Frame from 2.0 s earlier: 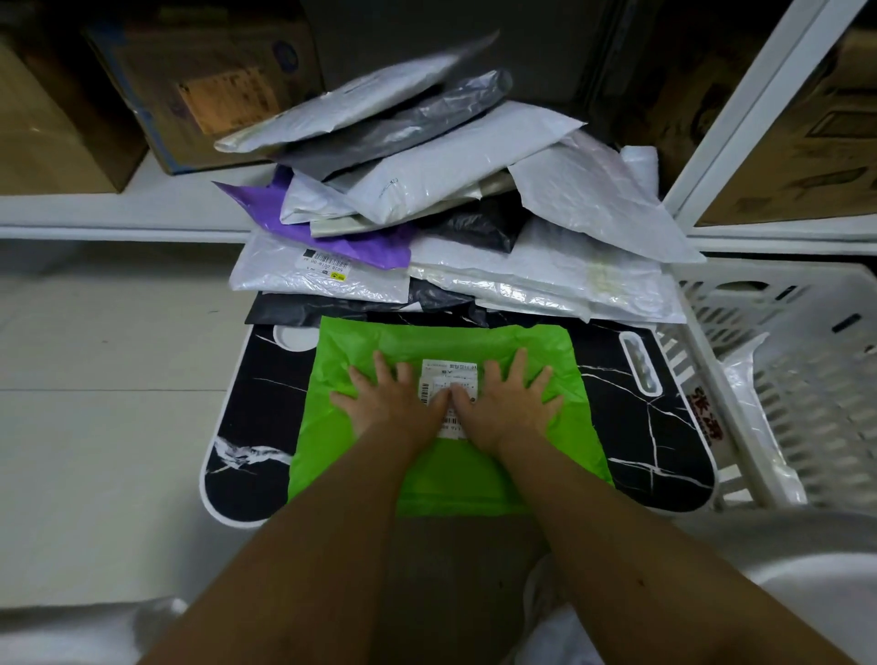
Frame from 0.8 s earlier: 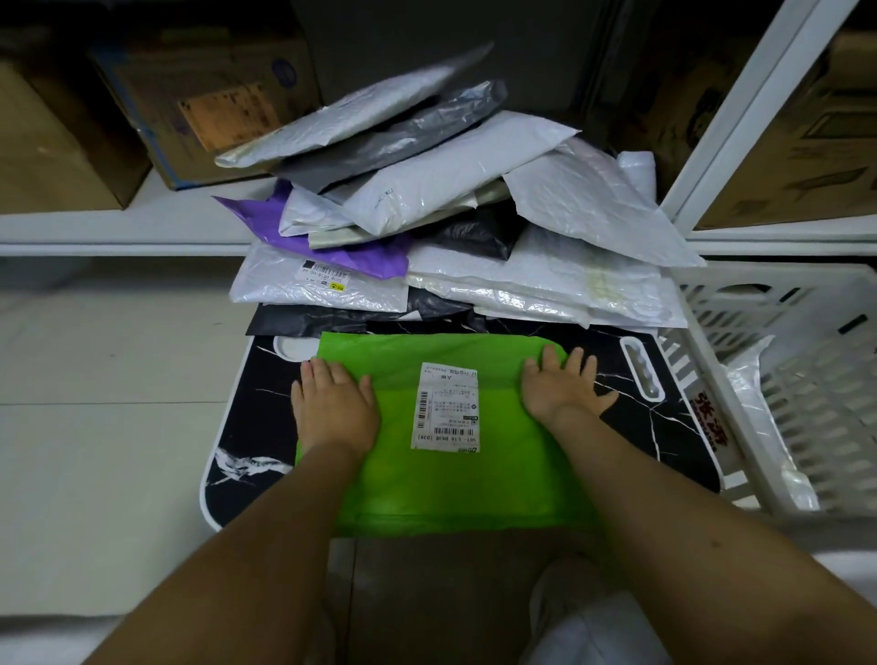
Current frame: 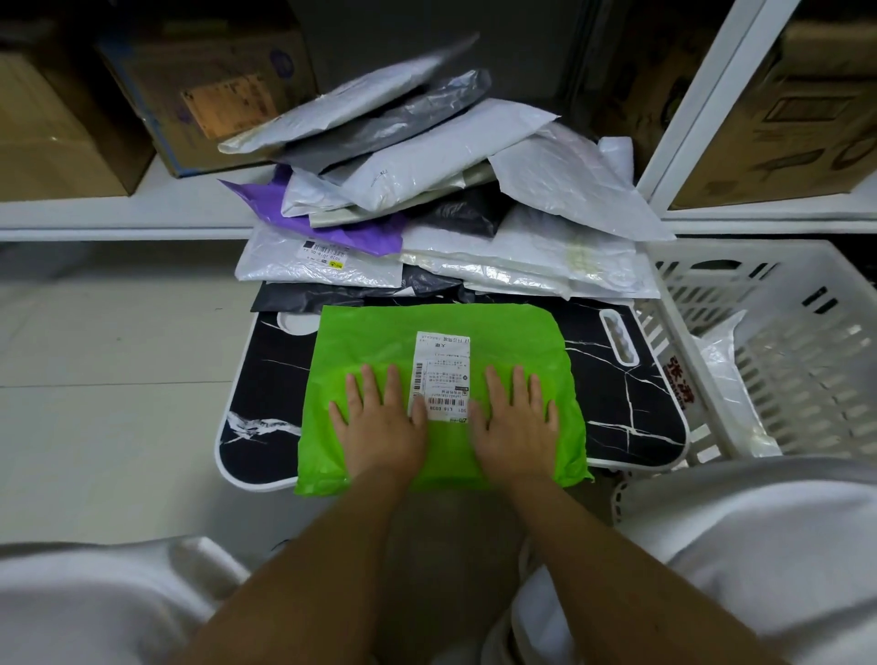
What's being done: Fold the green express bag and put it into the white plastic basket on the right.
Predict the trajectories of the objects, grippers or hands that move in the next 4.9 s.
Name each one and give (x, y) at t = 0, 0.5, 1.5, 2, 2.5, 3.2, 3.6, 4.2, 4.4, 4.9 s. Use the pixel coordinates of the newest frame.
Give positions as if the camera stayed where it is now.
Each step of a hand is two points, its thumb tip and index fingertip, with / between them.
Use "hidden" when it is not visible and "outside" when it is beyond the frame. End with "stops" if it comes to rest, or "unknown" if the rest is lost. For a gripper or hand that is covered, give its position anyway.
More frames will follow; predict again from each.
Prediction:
green express bag: (441, 395) (442, 398) (411, 398) (833, 279) outside (832, 466) (813, 464) (786, 461) stops
left hand: (417, 393)/(388, 361) (344, 392)/(298, 379) (255, 384)/(240, 385) (526, 232)/(492, 224) (774, 400)/(761, 375) (751, 468)/(737, 460) (738, 440)/(737, 431) (743, 394)/(741, 388) (746, 350)/(746, 341) (418, 248)/(426, 229)
right hand: (472, 399)/(492, 365) (521, 387)/(536, 365) (567, 328)/(577, 320) outside outside (766, 481)/(800, 477) unknown

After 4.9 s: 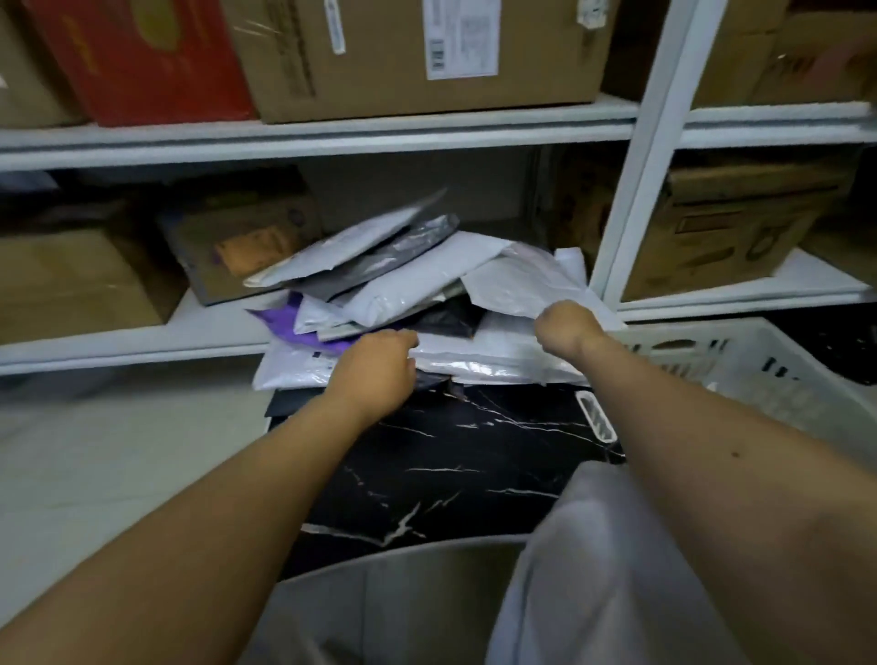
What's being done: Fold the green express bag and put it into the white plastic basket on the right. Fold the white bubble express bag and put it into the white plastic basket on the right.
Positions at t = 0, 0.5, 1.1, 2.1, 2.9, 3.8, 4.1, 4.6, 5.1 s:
white bubble express bag: (345, 243) (355, 246) (358, 240) (420, 479) (429, 471) (431, 479) (431, 482) (432, 491) (438, 499)
left hand: (409, 355)/(415, 339) (325, 328)/(327, 313) (328, 292)/(357, 323) (319, 521)/(334, 528) (398, 502)/(379, 464) (418, 508)/(400, 486) (407, 467)/(390, 458) (404, 442)/(386, 418) (398, 433)/(353, 410)
right hand: (543, 324)/(539, 333) (350, 277)/(336, 276) (409, 269)/(396, 253) (477, 502)/(476, 483) (433, 504)/(449, 462) (427, 498)/(434, 472) (420, 461)/(432, 446) (412, 440)/(417, 417) (403, 428)/(412, 398)

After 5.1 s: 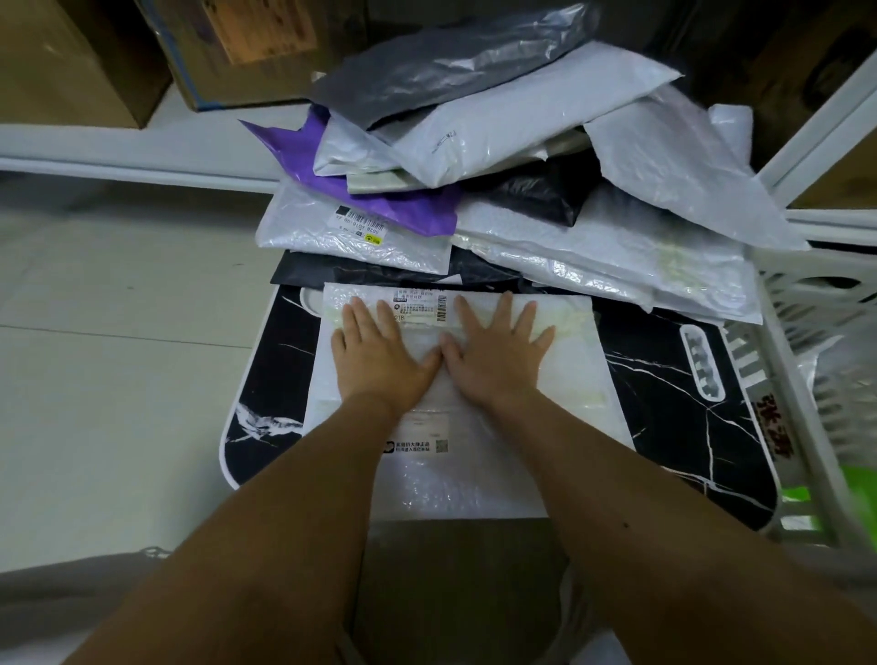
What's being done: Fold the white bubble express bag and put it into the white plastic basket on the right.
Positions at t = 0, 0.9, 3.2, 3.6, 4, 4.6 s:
white bubble express bag: (460, 398) (464, 418) (430, 521) (531, 514) outside outside
left hand: (438, 338)/(383, 296) (463, 406)/(448, 355) (308, 464)/(260, 419) (397, 401)/(331, 337) (690, 252)/(702, 132) outside
right hand: (444, 333)/(461, 294) (477, 393)/(488, 351) (566, 454)/(574, 406) (697, 397)/(692, 339) outside outside

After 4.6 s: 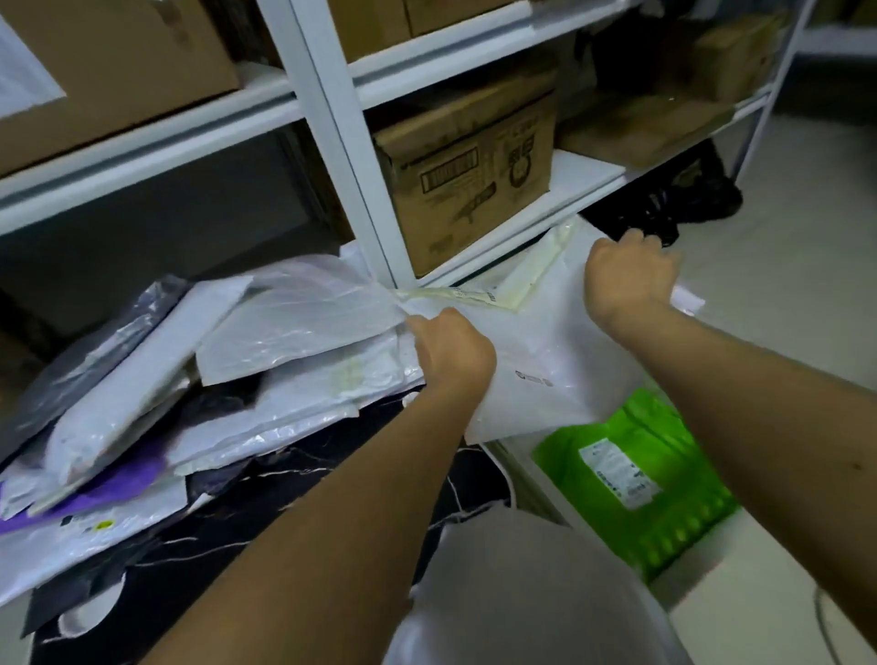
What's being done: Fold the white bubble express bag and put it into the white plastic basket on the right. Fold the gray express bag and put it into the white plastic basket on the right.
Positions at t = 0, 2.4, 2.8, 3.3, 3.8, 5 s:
white bubble express bag: (541, 343) (302, 517) stops
gray express bag: (96, 354) (96, 354) (96, 354) (96, 354) (101, 354) outside
left hand: (456, 340)/(456, 337) (491, 367)/(489, 362) (394, 386)/(391, 370) (67, 462)/(64, 449) outside outside
right hand: (613, 283)/(617, 254) (494, 360)/(504, 344) (430, 361)/(453, 369) (216, 423)/(226, 428) (142, 454)/(149, 461) outside

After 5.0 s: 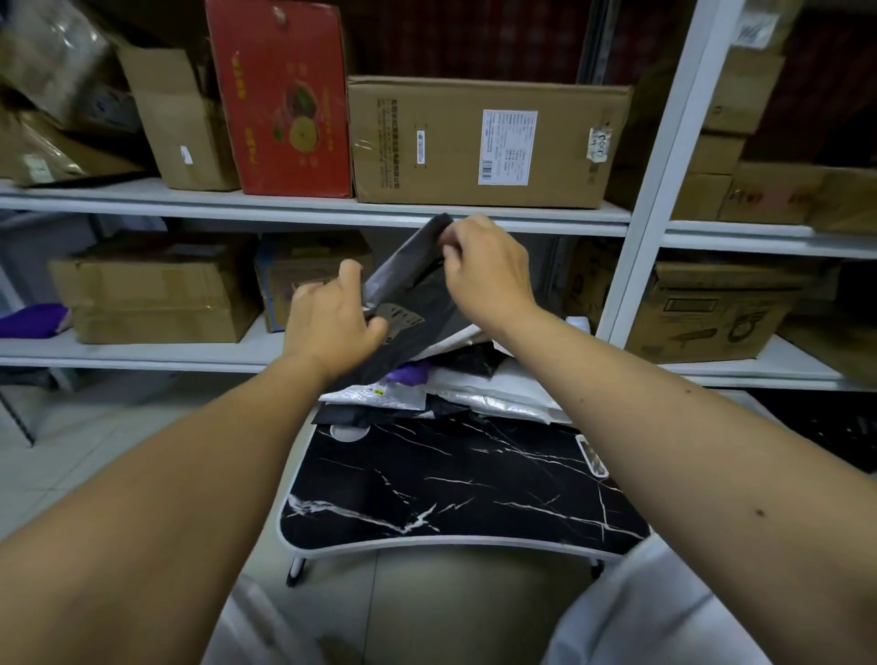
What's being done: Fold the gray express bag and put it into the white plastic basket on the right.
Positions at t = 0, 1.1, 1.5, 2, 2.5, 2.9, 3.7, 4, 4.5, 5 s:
gray express bag: (408, 304) (460, 525) (457, 497) (452, 483) (451, 486) (452, 495) (453, 507) (452, 510) (453, 512) (450, 517)
left hand: (377, 307)/(357, 275) (405, 395)/(407, 393) (407, 405)/(407, 388) (464, 516)/(454, 491) (468, 518)/(459, 496) (459, 486)/(447, 472) (454, 460)/(435, 457) (455, 458)/(436, 447) (453, 445)/(442, 441) (437, 443)/(421, 424)
right hand: (451, 240)/(442, 238) (543, 424)/(551, 425) (520, 421)/(523, 408) (479, 517)/(493, 499) (477, 519)/(482, 517) (467, 488)/(476, 471) (462, 461)/(480, 451) (458, 466)/(479, 441) (455, 451)/(462, 432) (469, 439)/(492, 427)

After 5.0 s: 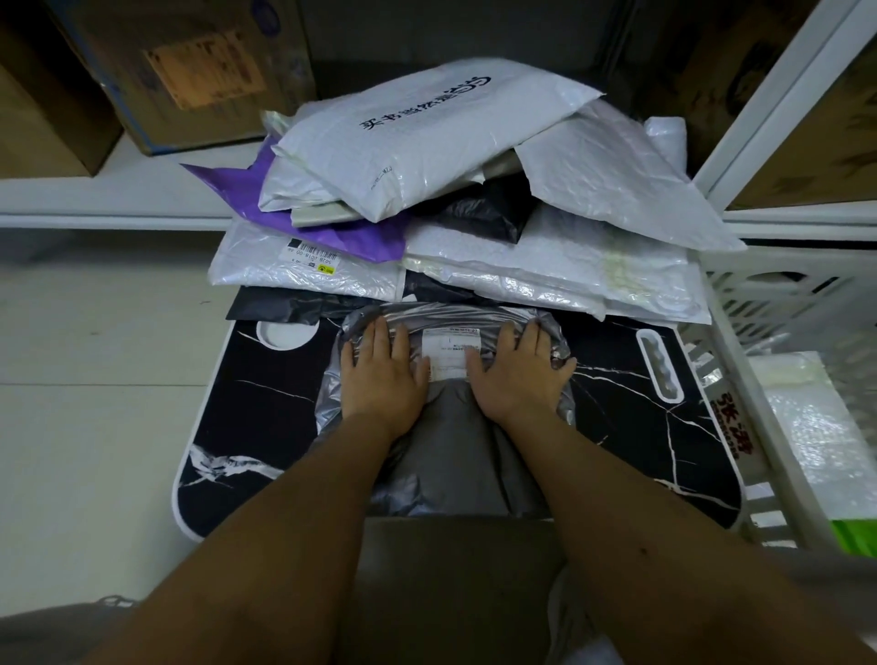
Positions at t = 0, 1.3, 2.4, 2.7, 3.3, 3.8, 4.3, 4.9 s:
gray express bag: (447, 409) (441, 423) (461, 440) (457, 448) (419, 483) (462, 429) (807, 300) outside
left hand: (424, 353)/(399, 317) (392, 433)/(326, 407) (348, 383)/(320, 374) (361, 425)/(344, 428) (306, 449)/(295, 436) (256, 336)/(244, 325) (690, 130)/(663, 79) outside
right hand: (474, 344)/(510, 319) (473, 433)/(506, 386) (529, 414)/(549, 393) (589, 447)/(619, 455) (529, 452)/(538, 451) (670, 345)/(665, 360) outside outside

